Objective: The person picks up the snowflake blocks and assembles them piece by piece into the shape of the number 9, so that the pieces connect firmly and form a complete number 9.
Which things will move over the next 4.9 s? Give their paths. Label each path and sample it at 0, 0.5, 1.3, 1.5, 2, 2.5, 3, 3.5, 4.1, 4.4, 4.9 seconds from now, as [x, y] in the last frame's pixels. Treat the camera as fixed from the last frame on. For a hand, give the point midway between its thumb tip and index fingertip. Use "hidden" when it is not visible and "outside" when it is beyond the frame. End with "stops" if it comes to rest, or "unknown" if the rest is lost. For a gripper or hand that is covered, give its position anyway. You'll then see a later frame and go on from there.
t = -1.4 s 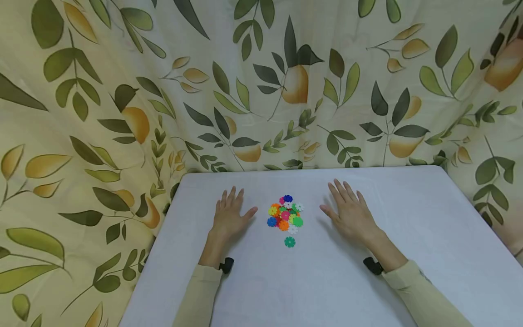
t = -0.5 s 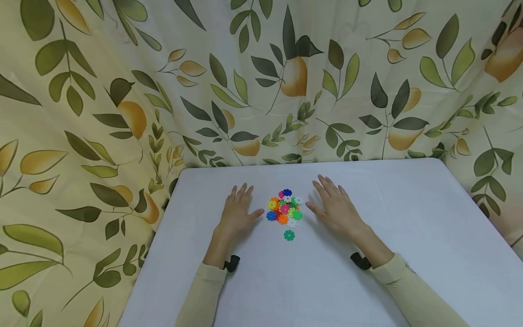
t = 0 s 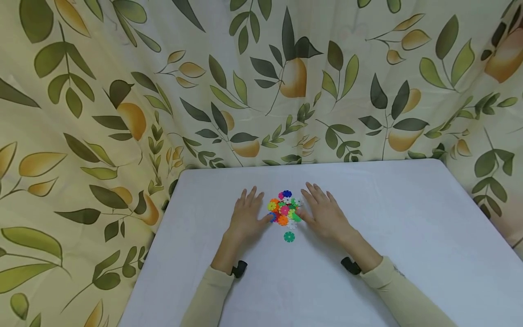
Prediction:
blue snowflake block: [272, 217] [272, 217] [272, 214] [274, 209] [275, 197] [277, 196] [279, 198] [281, 200] [277, 197] stops
light green snowflake block: [297, 218] [297, 218] [300, 217] [299, 215] [287, 197] [285, 194] [286, 196] [285, 196] [283, 195] stops
left hand: [277, 204] [278, 212] [281, 217] [284, 211] [285, 196] stops
right hand: [309, 202] [301, 213] [308, 217] [308, 216] [299, 198] [298, 196] [298, 196] [297, 197] [297, 196] [300, 204] [301, 216]

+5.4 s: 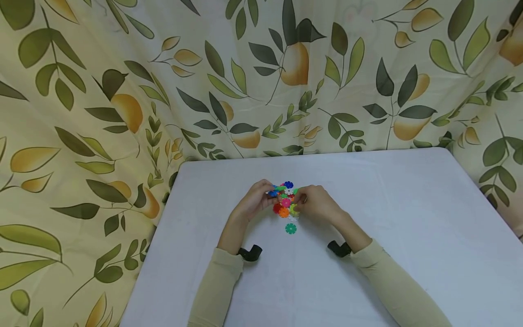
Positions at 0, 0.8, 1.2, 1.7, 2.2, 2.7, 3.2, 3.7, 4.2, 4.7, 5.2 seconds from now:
blue snowflake block: [273, 193] [275, 194] [276, 194] [278, 195] [276, 189] [273, 191] [271, 199] [271, 200] [269, 201] [270, 204] [272, 205]
yellow snowflake block: [294, 208] [295, 188] [295, 190] [292, 193] [291, 194] [288, 189] [283, 186] [283, 188] [279, 189] [282, 190] [283, 192]
white snowflake block: hidden hidden hidden hidden hidden hidden [299, 206] [298, 206] [295, 196] [290, 188] [289, 189]
right hand: [304, 207] [307, 188] [307, 187] [305, 191] [304, 192] [306, 187] [307, 201] [309, 204] [304, 197] [301, 189] [301, 190]

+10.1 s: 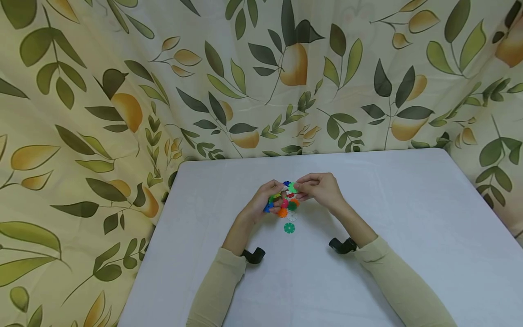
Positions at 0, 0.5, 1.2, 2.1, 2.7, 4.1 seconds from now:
white snowflake block: [284, 189] hidden hidden [275, 189] [272, 189] hidden
light green snowflake block: [293, 187] [292, 191] [290, 192] [282, 184] stops

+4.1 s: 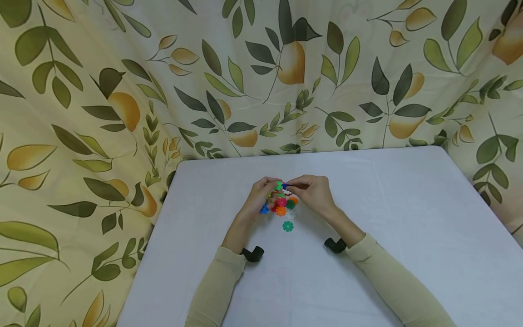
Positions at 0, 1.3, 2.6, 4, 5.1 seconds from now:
blue snowflake block: [265, 210] [267, 214] [267, 215] [269, 222] [274, 225]
yellow snowflake block: [270, 197] [267, 199] [267, 201] [266, 209] [264, 214]
white snowflake block: hidden [269, 192] hidden hidden [262, 206]
light green snowflake block: [279, 186] [275, 187] [275, 192] hidden [265, 198]
dark blue snowflake block: [284, 185] [281, 183] [283, 185] [282, 192] [270, 192]
teal green snowflake block: [290, 204] [290, 204] [293, 185] [290, 189] [277, 187]
right hand: [296, 186] [298, 197] [304, 183] [300, 184] [302, 199]

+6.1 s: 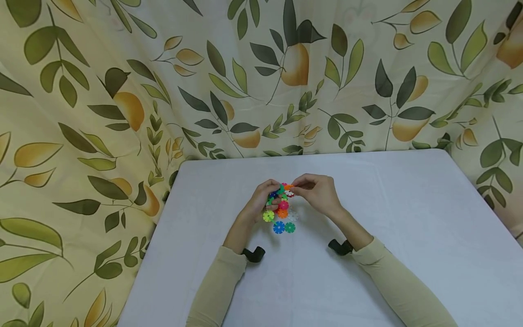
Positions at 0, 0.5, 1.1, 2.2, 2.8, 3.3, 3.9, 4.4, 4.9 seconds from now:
white snowflake block: hidden hidden hidden [261, 207] [261, 207] [262, 208] [263, 210] [265, 216] hidden
white snowflake block: [290, 193] [290, 193] [290, 193] [290, 193] [291, 192] [292, 183] [291, 188] [289, 197] [293, 189]

